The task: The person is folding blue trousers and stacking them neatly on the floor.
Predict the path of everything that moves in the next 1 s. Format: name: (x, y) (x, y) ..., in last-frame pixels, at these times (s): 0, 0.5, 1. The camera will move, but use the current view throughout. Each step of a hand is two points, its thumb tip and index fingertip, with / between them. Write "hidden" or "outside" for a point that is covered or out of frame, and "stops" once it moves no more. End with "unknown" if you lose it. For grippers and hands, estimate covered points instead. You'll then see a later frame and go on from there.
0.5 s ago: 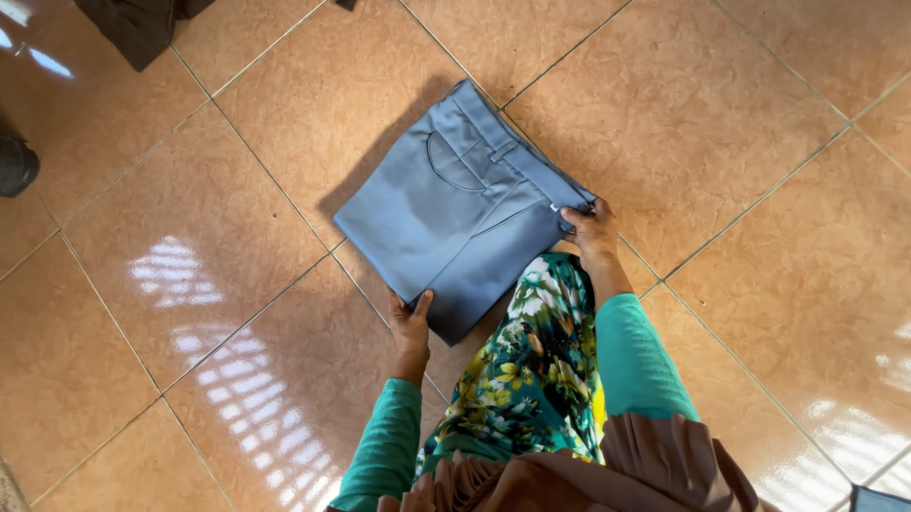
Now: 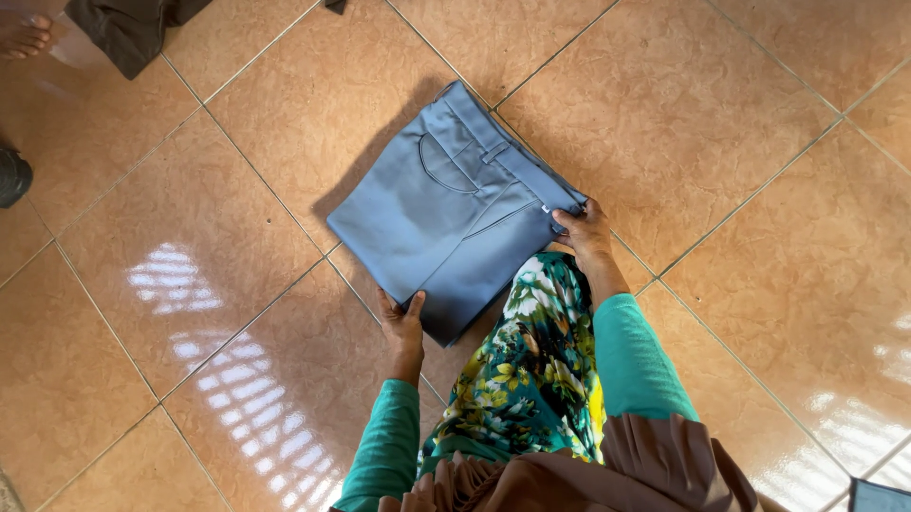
left hand: (422, 281)/(374, 279) (451, 257)/(420, 224) (510, 235)/(488, 205)
right hand: (554, 209)/(574, 196) (542, 214)/(562, 171) (520, 228)/(530, 191)

